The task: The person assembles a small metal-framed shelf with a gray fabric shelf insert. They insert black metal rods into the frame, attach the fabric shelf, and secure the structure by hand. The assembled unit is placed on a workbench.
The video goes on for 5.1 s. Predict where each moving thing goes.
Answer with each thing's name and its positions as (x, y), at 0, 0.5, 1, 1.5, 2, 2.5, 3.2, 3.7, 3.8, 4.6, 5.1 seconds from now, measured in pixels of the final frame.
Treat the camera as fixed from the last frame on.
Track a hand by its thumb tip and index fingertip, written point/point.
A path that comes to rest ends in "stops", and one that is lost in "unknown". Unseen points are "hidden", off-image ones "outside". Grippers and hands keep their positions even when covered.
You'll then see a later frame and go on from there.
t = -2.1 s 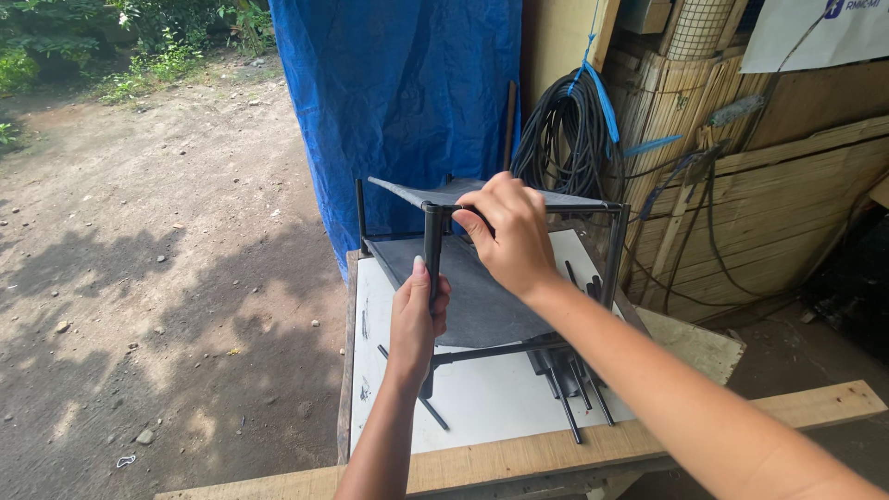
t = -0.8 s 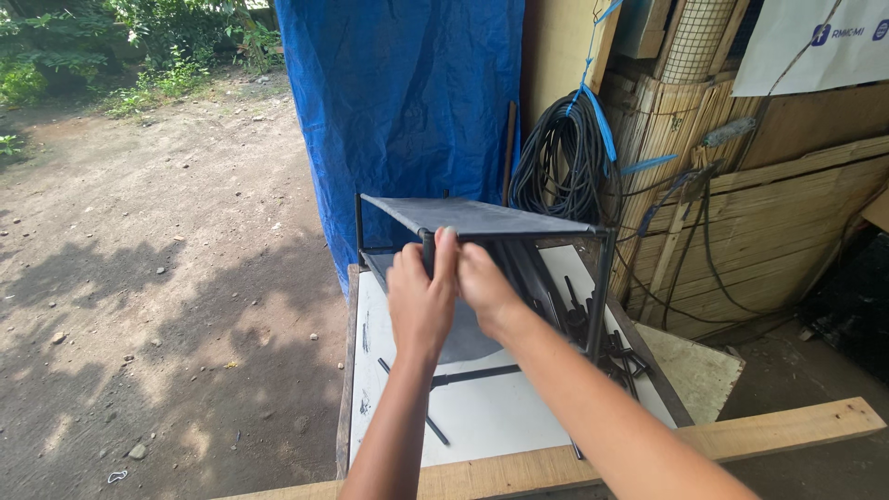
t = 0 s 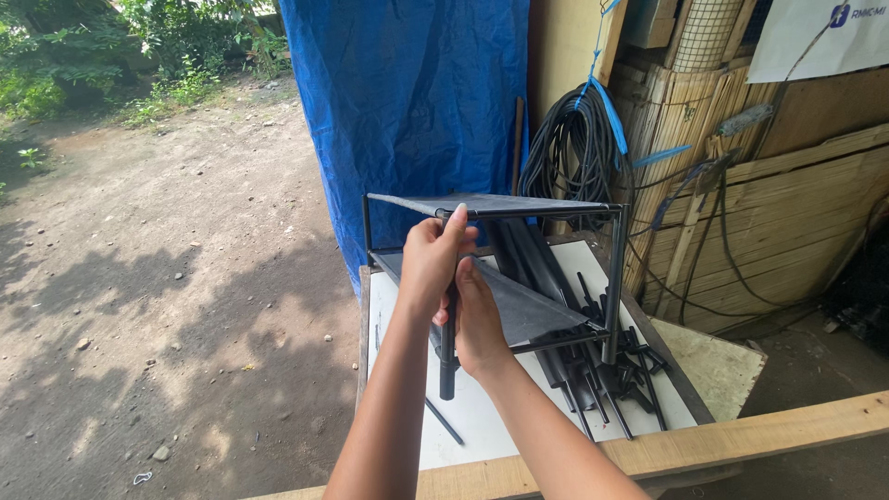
gray fabric shelf panel with black crossbar: (493, 204) (498, 205) (497, 213) (497, 214) (487, 214) (486, 231) (477, 260) (478, 250) (480, 246) (499, 272) (483, 257)
black shelf frame with posts and gray fabric: (507, 308) (520, 307) (517, 315) (519, 317) (479, 316) (480, 330) (473, 359) (468, 353) (471, 348) (482, 387) (482, 387)
left hand: (464, 204)/(463, 236) (471, 206)/(471, 240) (474, 205)/(467, 247) (472, 212)/(470, 246) (425, 208)/(440, 239) (398, 228)/(413, 262) (387, 279)/(405, 320) (371, 257)/(390, 303) (374, 246)/(391, 294) (397, 258)/(402, 284) (425, 259)/(443, 291)
right hand: (463, 264)/(435, 271) (470, 247)/(452, 248) (453, 254)/(445, 250) (467, 252)/(446, 251) (605, 220)/(608, 231) (597, 256)/(573, 254) (592, 295)/(569, 291) (591, 296)/(570, 291) (589, 287)/(570, 288) (598, 286)/(600, 299) (544, 237)/(558, 234)

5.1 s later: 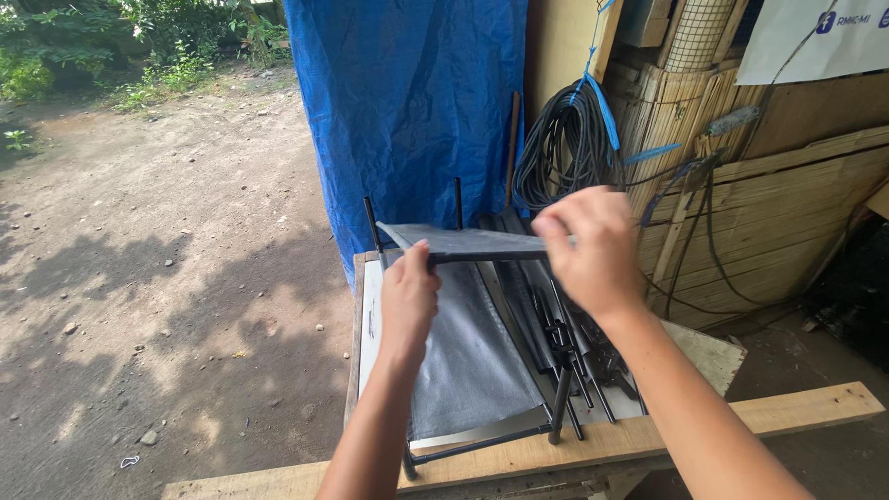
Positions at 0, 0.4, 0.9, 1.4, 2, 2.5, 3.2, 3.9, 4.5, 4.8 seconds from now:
gray fabric shelf panel with black crossbar: (472, 243) (465, 245) (583, 275) (488, 249) (571, 197) (444, 211) (494, 233) (468, 241) (463, 245) (451, 249)
left hand: (417, 245)/(433, 276) (450, 227)/(455, 271) (458, 232)/(459, 277) (451, 179)/(446, 199) (452, 176)/(458, 218) (466, 238)/(471, 247) (446, 233)/(449, 276) (398, 244)/(401, 255) (417, 270)/(429, 278) (413, 273)/(412, 281)
right hand: (531, 224)/(544, 222) (473, 255)/(476, 256) (471, 255)/(469, 244) (467, 206)/(469, 197) (464, 221)/(472, 214) (473, 271)/(484, 288) (457, 281)/(471, 274) (467, 293)/(485, 287) (463, 320)/(489, 306) (439, 329)/(454, 307)

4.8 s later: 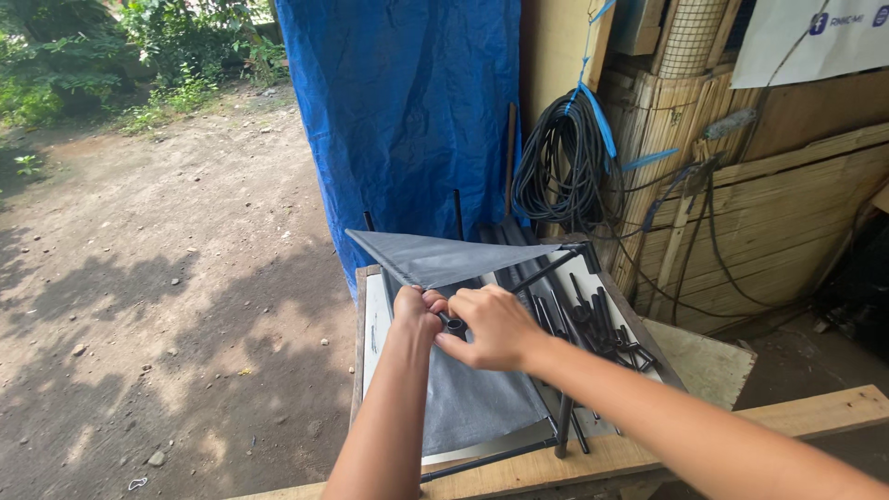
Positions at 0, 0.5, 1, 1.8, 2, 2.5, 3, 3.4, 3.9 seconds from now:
left hand: (418, 285)/(417, 293) (424, 288)/(416, 292) (428, 293)/(423, 294) (414, 282)/(407, 290) (413, 280)/(428, 293) (425, 287)/(432, 306) (431, 295)/(436, 305) (423, 292)/(429, 304) (432, 250)/(423, 271)
right hand: (444, 343)/(459, 320) (436, 336)/(437, 317) (442, 341)/(436, 313) (451, 324)/(453, 324) (446, 318)/(441, 313) (435, 306)/(441, 313) (437, 303)/(436, 306) (442, 305)/(455, 319) (447, 272)/(451, 275)

